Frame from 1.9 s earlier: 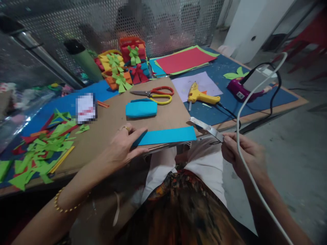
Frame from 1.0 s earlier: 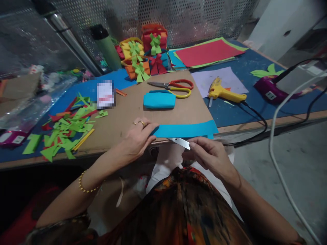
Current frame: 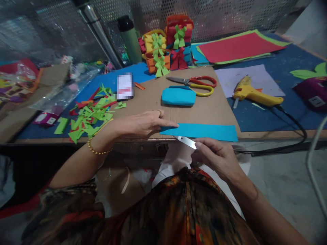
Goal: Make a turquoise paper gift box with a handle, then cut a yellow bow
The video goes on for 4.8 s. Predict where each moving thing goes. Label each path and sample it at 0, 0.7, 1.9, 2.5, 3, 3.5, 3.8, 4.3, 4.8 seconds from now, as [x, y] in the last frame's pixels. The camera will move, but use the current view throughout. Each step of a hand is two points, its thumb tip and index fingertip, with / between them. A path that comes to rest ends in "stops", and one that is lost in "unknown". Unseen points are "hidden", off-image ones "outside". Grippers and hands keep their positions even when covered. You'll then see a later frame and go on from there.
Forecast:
small steel knife: [190, 143] [185, 148] [160, 65] [208, 59] [212, 63] stops
turquoise paper strip: [198, 131] [199, 129] [181, 132] [176, 109] [148, 110] [178, 111] [188, 123] [195, 124] [192, 123]
turquoise paper strip: hidden hidden hidden [181, 106] [143, 93] [115, 100] [113, 104] stops
left hand: [162, 127]/[177, 128] [158, 124]/[177, 129] [149, 131]/[160, 128] [148, 103]/[155, 104] [135, 109]/[125, 114] [102, 102]/[109, 105] [159, 132]/[161, 122] [177, 126]/[174, 131] [173, 119]/[168, 127]
right hand: [194, 142]/[189, 146] [189, 149]/[185, 156] [162, 68]/[166, 69] [202, 52]/[211, 56] [167, 96]/[168, 84] [208, 111]/[201, 112] [219, 129]/[207, 129] [213, 129]/[215, 136] [212, 124]/[216, 131]

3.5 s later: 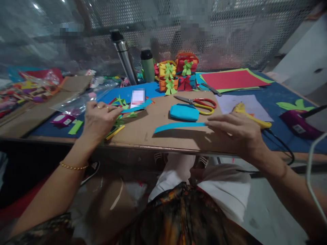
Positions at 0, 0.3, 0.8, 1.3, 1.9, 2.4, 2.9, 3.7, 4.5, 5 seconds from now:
turquoise paper strip: [184, 125] [192, 135] [198, 137] [195, 136] [194, 136] [192, 136] [195, 135] stops
left hand: [119, 110]/[123, 113] [166, 141]/[168, 132] [182, 138]/[179, 142] [178, 131]/[173, 137] [177, 132]/[174, 134] [169, 130]/[168, 133] [172, 132]/[171, 135] [184, 135]/[182, 139] [181, 129]/[182, 132] [183, 129]/[188, 130]
right hand: [210, 127]/[204, 127] [219, 143]/[208, 143] [214, 143]/[216, 150] [213, 139]/[217, 146] [212, 139]/[217, 144] [217, 139]/[218, 143] [220, 139]/[218, 144] [205, 146]/[212, 147] [211, 133]/[210, 137] [211, 131]/[211, 135]

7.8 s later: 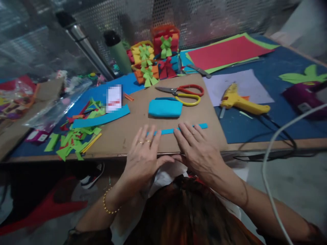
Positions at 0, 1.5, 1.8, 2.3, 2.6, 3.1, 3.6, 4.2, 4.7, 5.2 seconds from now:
turquoise paper strip: [175, 131] [176, 123] [164, 131] [159, 131] [163, 130] [165, 133] [165, 133] [164, 134] stops
yellow hot glue gun: [238, 101] [238, 101] [238, 101] [230, 99] [256, 88] [240, 103] [230, 106] [232, 104] [222, 119] [226, 120]
left hand: [173, 157]/[162, 129] [174, 149]/[174, 135] [176, 137]/[175, 138] [158, 139]/[164, 135] [163, 134]/[164, 136] [167, 135]/[166, 140] [165, 136]/[165, 141] stops
right hand: [173, 149]/[174, 130] [190, 146]/[192, 151] [207, 135]/[202, 141] [226, 102]/[240, 110] [253, 96]/[237, 112] [256, 110]/[218, 125] [244, 117]/[215, 131] [248, 115]/[216, 130] [236, 132]/[211, 143] [246, 136]/[215, 147]

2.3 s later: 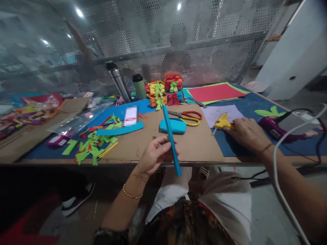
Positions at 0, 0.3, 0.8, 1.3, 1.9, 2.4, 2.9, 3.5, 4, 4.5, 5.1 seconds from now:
yellow hot glue gun: [224, 123] [238, 116] [228, 122] [222, 124] [224, 123] [219, 132] [222, 132] [214, 142] [235, 120] [236, 125] [216, 138]
right hand: [220, 125]/[233, 132] [236, 120]/[229, 132] [233, 125]/[215, 137] [228, 129]/[214, 142] [229, 128]/[214, 142] [224, 138]/[211, 151] [229, 139]/[215, 154] [222, 148]/[211, 164] [232, 127]/[234, 131] [236, 128]/[231, 140] [224, 146]/[205, 157]

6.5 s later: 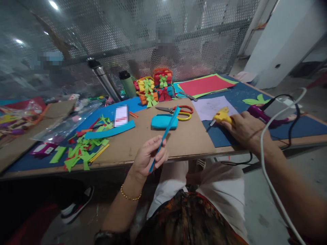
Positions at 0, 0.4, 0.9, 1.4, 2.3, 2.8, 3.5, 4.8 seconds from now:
turquoise paper strip: [164, 138] [178, 148] [179, 154] [184, 151] [175, 154] [195, 152] [213, 146] [205, 149]
left hand: [165, 139]/[165, 145] [179, 153]/[174, 161] [187, 153]/[183, 148] [186, 155]/[187, 157] [187, 136]/[183, 142] [190, 128]/[184, 135] [186, 122]/[183, 127] [197, 127]/[191, 134]
right hand: [220, 119]/[233, 125] [187, 138]/[181, 134] [183, 139]/[189, 144] [193, 132]/[197, 138] [185, 132]/[188, 137] [185, 129]/[193, 140] [184, 122]/[195, 130] [193, 125]/[197, 134]

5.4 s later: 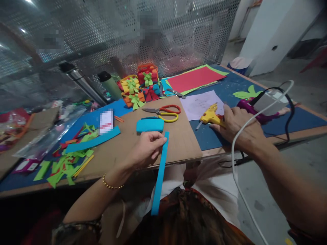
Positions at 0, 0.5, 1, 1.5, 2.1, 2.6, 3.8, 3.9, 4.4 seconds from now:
turquoise paper strip: [161, 171] [162, 159] [162, 161] [161, 162] [161, 164] [160, 165] [170, 129] [172, 126] [199, 137]
yellow hot glue gun: [212, 117] [216, 122] [204, 132] [202, 133] [201, 134] [202, 134] [215, 119] stops
left hand: [174, 138]/[164, 146] [177, 129]/[168, 136] [175, 131]/[170, 138] [176, 132]/[170, 138] [174, 134]/[169, 140] [174, 133]/[168, 140] [169, 105]/[160, 108] [167, 105]/[159, 109] [160, 134]/[158, 124]
right hand: [210, 124]/[221, 117] [219, 126]/[207, 136] [207, 137]/[196, 144] [206, 140]/[196, 147] [205, 140]/[197, 147] [205, 140]/[198, 148] [162, 108]/[166, 110] [158, 109]/[167, 112] [176, 124]/[175, 121]

